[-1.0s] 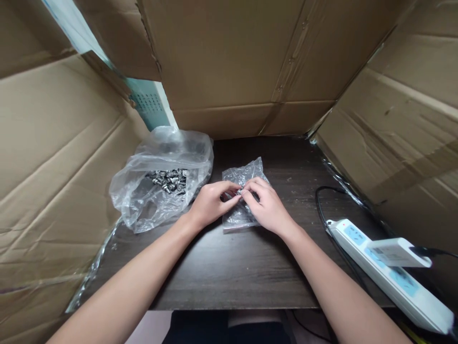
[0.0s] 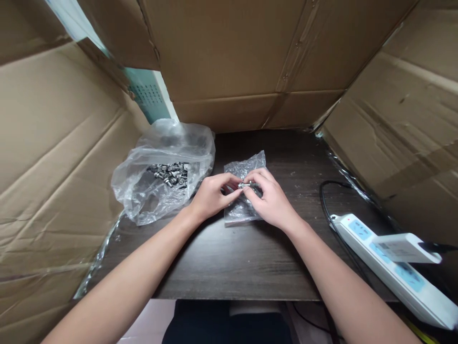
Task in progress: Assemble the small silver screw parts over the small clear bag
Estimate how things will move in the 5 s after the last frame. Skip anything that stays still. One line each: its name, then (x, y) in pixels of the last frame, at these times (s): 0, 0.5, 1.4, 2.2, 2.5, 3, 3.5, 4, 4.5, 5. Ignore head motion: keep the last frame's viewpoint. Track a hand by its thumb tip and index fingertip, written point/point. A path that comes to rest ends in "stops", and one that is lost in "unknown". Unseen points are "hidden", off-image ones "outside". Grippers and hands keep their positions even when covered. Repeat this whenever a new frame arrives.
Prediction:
right hand: (245, 186)/(244, 187) (245, 185)/(243, 189) (248, 187)/(243, 189) (246, 181)/(243, 190) (260, 179)/(254, 182) (253, 185)/(244, 181) (253, 182)/(247, 183) (245, 187)/(245, 192) (244, 186)/(247, 196) (249, 182)/(248, 189)

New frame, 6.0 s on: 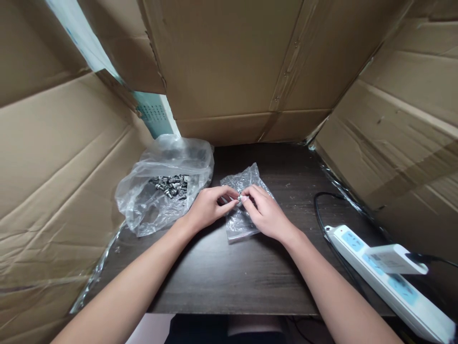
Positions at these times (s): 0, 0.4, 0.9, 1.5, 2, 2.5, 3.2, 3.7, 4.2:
small silver screw: (240, 199) (238, 199) (240, 196) (173, 182) hidden hidden hidden hidden hidden
left hand: (237, 202)/(238, 199) (236, 203)/(239, 199) (242, 203)/(243, 198) (176, 183)/(173, 182) (186, 177)/(186, 174) (242, 200)/(247, 195) (242, 207)/(245, 196) (242, 204)/(244, 201) (239, 202)/(240, 198)
right hand: (243, 197)/(242, 201) (242, 196)/(241, 203) (242, 192)/(250, 208) (249, 188)/(244, 195) (259, 185)/(258, 182) (254, 197)/(247, 194) (252, 193)/(243, 187) (250, 193)/(243, 189) (255, 193)/(245, 189)

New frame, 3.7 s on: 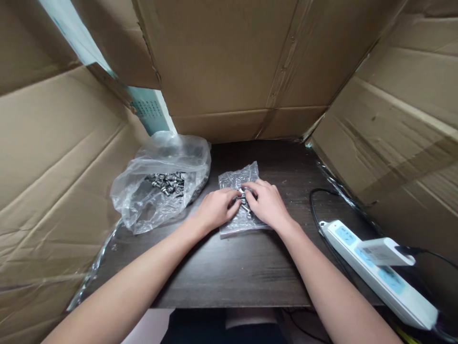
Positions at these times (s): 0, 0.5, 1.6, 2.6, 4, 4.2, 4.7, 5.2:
small silver screw: (240, 197) (236, 196) (231, 191) (235, 189) (233, 192) (233, 192) stops
left hand: (239, 201)/(242, 198) (236, 200)/(237, 196) (231, 196)/(228, 193) (233, 193)/(232, 191) stops

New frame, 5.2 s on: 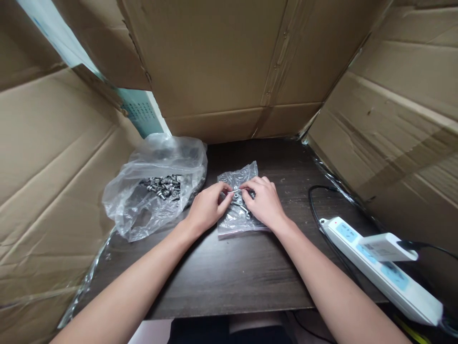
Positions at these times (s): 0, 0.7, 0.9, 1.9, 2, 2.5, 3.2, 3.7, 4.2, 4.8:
right hand: (243, 189)/(239, 190) (239, 194)/(235, 195) (242, 191)/(237, 188) (237, 194)/(236, 196) (239, 194)/(236, 196) (238, 195)/(234, 195) (241, 191)/(239, 190) (240, 192)/(237, 193) (238, 193)/(234, 188) (240, 188)/(246, 210)

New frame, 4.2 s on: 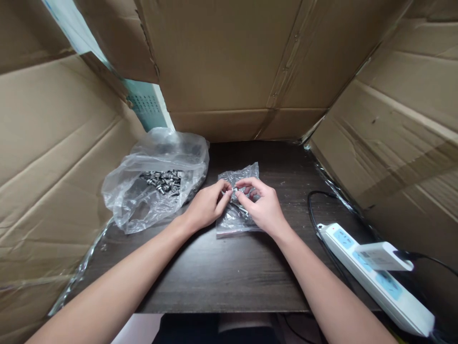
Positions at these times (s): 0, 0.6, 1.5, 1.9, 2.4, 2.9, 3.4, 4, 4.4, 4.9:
left hand: (232, 193)/(232, 192) (232, 193)/(232, 193) (231, 194)/(232, 192) (232, 194)/(232, 192) (233, 196)/(232, 192) (235, 198)/(235, 191) (233, 197)/(237, 193) (234, 200)/(238, 191) (235, 204)/(235, 194) (233, 204)/(235, 200)
right hand: (239, 193)/(235, 187) (241, 188)/(246, 210) (245, 194)/(235, 193) (243, 192)/(235, 191) (239, 194)/(235, 193) (243, 192)/(241, 192) (240, 195)/(239, 196) (240, 194)/(240, 198) (237, 190)/(245, 203) (235, 189)/(247, 210)

